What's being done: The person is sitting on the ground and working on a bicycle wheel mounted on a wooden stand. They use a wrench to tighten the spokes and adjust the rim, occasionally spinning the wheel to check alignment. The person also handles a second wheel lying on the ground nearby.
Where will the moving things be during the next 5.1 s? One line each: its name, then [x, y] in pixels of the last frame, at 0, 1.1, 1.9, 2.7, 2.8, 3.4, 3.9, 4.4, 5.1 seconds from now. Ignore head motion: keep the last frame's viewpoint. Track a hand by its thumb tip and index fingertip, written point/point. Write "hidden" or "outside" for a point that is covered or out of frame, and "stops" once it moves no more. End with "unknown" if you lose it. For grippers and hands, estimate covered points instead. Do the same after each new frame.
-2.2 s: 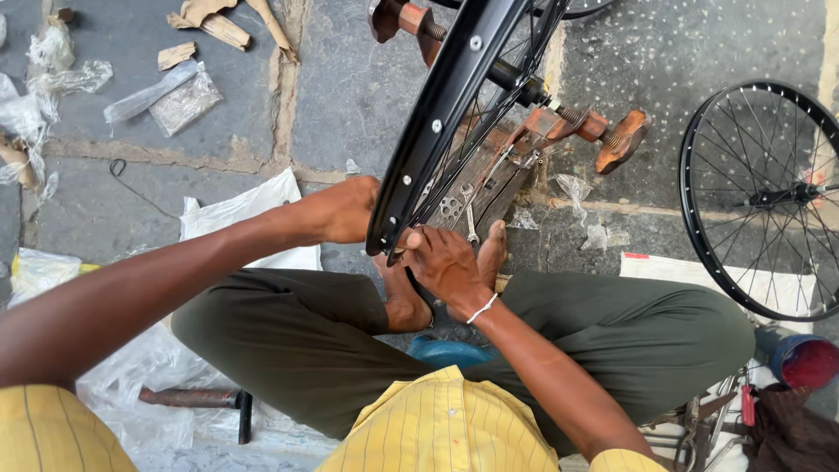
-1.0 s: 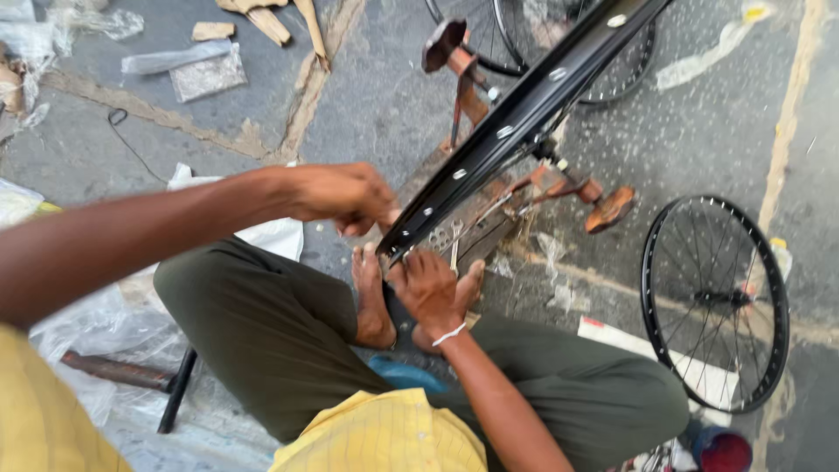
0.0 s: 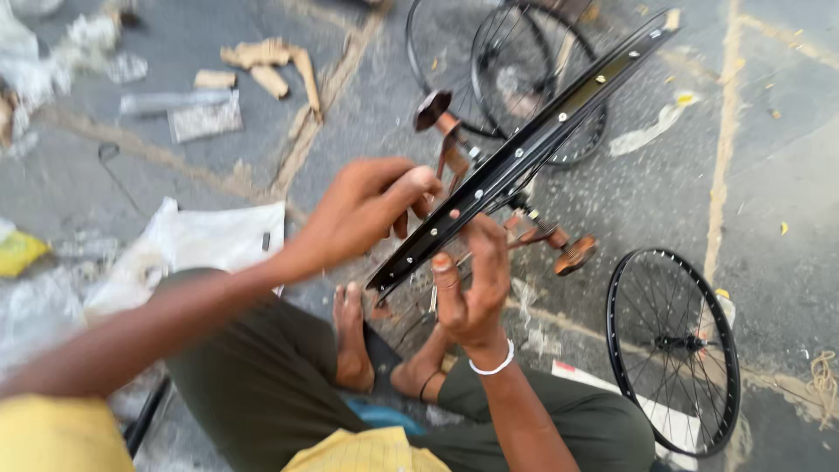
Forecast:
black spoked bicycle wheel: [509, 170] [477, 165] [470, 163] [488, 168] [499, 163] [477, 167] [492, 166] [504, 169] [512, 158]
left hand: [422, 177]/[431, 196] [314, 223]/[329, 227] [397, 290]/[385, 272] [426, 222]/[419, 202] [482, 192]/[474, 160] [399, 296]/[387, 282] [383, 290]/[370, 257] [419, 289]/[402, 233] [452, 256]/[435, 199]
right hand: [446, 251]/[455, 222] [448, 273]/[464, 295] [428, 254]/[436, 285] [431, 259]/[439, 289] [432, 258]/[440, 285] [429, 260]/[440, 289] [440, 284]/[450, 278] [425, 256]/[440, 239] [438, 236]/[467, 213]

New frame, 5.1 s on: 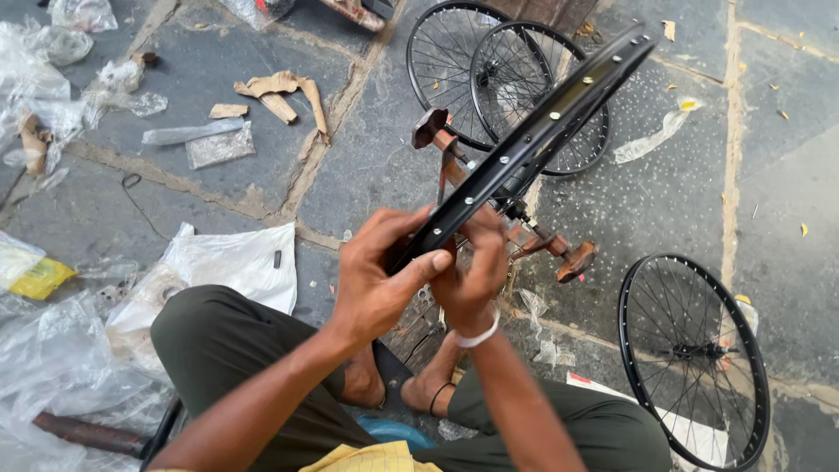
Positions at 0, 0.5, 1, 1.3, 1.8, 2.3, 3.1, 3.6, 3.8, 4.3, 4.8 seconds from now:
black spoked bicycle wheel: [505, 164] [511, 161] [520, 164] [518, 167] [489, 176] [489, 176] [480, 180] [485, 181] [483, 179] [482, 180] [488, 177]
small round metal spoke wrench: hidden hidden hidden hidden [523, 231] [432, 279] stops
left hand: [446, 257]/[429, 203] [452, 249]/[430, 209] [463, 242]/[441, 195] [462, 243]/[446, 200] [366, 239]/[381, 226] [336, 255]/[348, 266] [401, 303]/[385, 291] [405, 298]/[392, 292] [404, 297]/[392, 289] [393, 262]/[375, 227] [411, 282]/[400, 264]
right hand: [433, 238]/[461, 217] [472, 236]/[452, 179] [456, 219]/[481, 198] [473, 213]/[480, 194] [509, 240]/[505, 235] [422, 291]/[430, 283] stops

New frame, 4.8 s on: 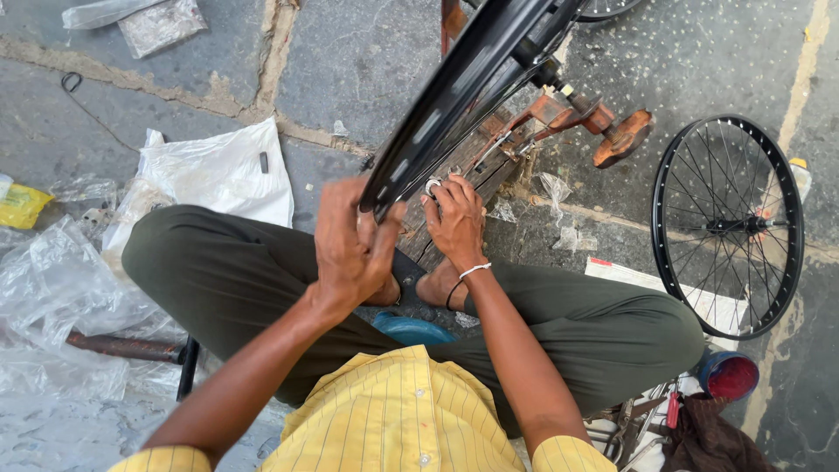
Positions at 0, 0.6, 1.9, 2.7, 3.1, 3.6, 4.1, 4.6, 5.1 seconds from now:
black spoked bicycle wheel: [498, 42] [494, 42] [537, 17] [548, 26] [533, 7] [540, 30] [502, 31] [484, 34] [482, 35]
left hand: [400, 206]/[382, 184] [365, 227]/[347, 197] [449, 174]/[439, 85] [458, 160]/[447, 73] [449, 157]/[424, 91] [479, 148]/[470, 43] [323, 154]/[351, 159] [355, 201]/[355, 194] [394, 213]/[376, 197]
right hand: [425, 200]/[432, 189] [428, 200]/[438, 190] [449, 168]/[466, 127] [442, 153]/[459, 119] [442, 120]/[441, 80] [470, 131]/[491, 91] [478, 166]/[480, 177] [429, 171]/[448, 202] [430, 169]/[444, 205]

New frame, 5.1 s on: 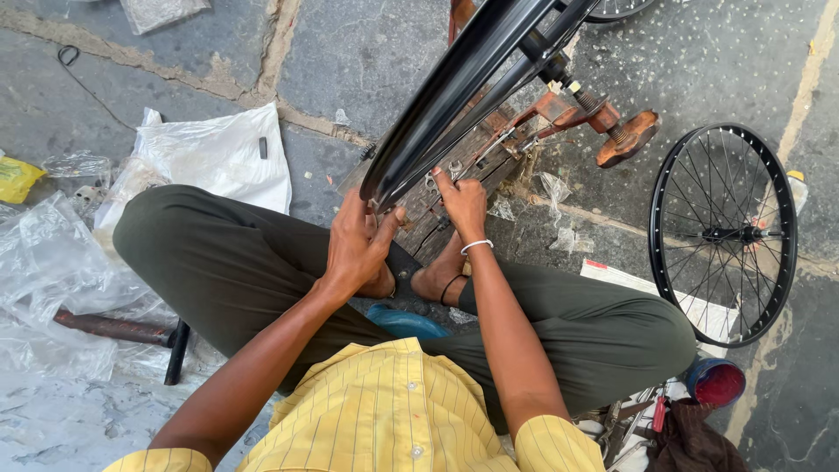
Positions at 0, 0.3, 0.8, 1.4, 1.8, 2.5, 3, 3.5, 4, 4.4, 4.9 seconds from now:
black spoked bicycle wheel: [498, 37] [498, 36] [501, 34] [532, 51] [555, 30] [503, 48] stops
small round metal spoke wrench: hidden hidden [464, 183] hidden hidden [519, 202] [472, 249] [429, 240] [415, 241] stops
left hand: [400, 211]/[383, 193] [398, 207]/[385, 193] [373, 208]/[355, 171] [449, 190]/[422, 125] [466, 177]/[447, 107] [335, 135]/[354, 143] [420, 161]/[391, 173] stops
right hand: [435, 169]/[447, 206] [435, 171]/[446, 206] [444, 186]/[466, 187] [445, 168]/[443, 107] [432, 160]/[467, 120] [518, 215]/[520, 206] [471, 261]/[470, 254] [427, 254]/[428, 246] [410, 255]/[413, 245] stops

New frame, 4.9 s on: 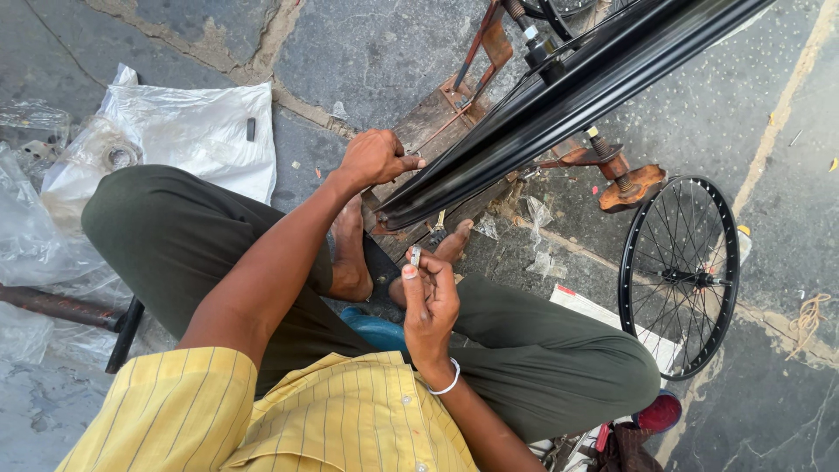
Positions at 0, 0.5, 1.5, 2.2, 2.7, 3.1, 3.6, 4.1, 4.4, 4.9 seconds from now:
black spoked bicycle wheel: [566, 89] [566, 89] [589, 72] [642, 65] stops
small round metal spoke wrench: [414, 257] [451, 240] hidden hidden hidden hidden hidden hidden hidden hidden
rusty orange clamp knob: [632, 187] [632, 187] [617, 178] [648, 183] [650, 182] [626, 184] [630, 185] [626, 177] [628, 186] [658, 193]
left hand: [425, 165]/[389, 172] [428, 161]/[395, 164] [423, 92]/[429, 83] outside outside outside outside outside outside outside
right hand: [410, 269]/[413, 258] [451, 249]/[445, 248] [644, 137]/[630, 147] [648, 165]/[642, 164] [647, 161]/[644, 155] [637, 153]/[617, 159] [641, 140]/[622, 150] [629, 137]/[608, 144] [611, 170]/[610, 163] [620, 176]/[629, 156]

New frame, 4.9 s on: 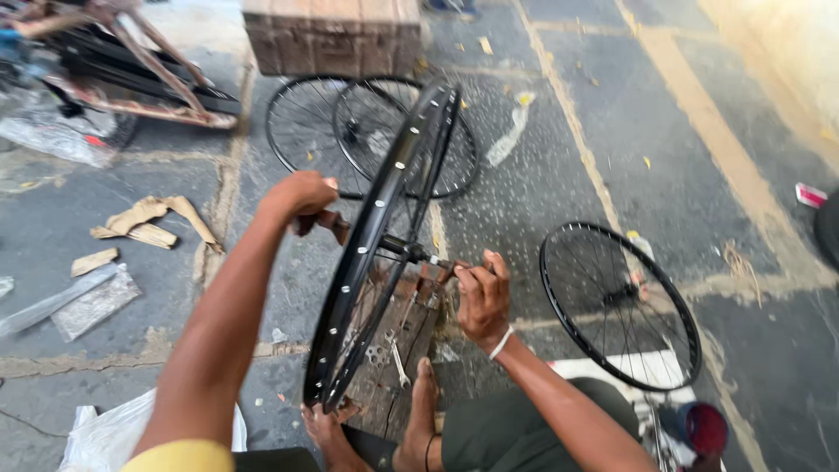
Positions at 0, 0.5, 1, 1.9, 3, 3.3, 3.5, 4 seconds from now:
black spoked bicycle wheel: [383, 243] [383, 243] [394, 228] [395, 196] hidden hidden [624, 154] [619, 181]
rusty orange clamp knob: [475, 279] [472, 257] stops
dark brown clamp knob: [307, 210] [302, 188] hidden hidden [285, 186] stops
left hand: [335, 187]/[319, 201] [285, 169]/[300, 213] [410, 182]/[409, 150] [375, 212]/[387, 167] [278, 238]/[266, 201] [244, 318]/[231, 300] [258, 325]/[247, 309] [250, 329]/[242, 316]
right hand: [464, 276]/[461, 261] [435, 299]/[444, 273] [433, 311]/[466, 277] [412, 330]/[421, 330] unknown

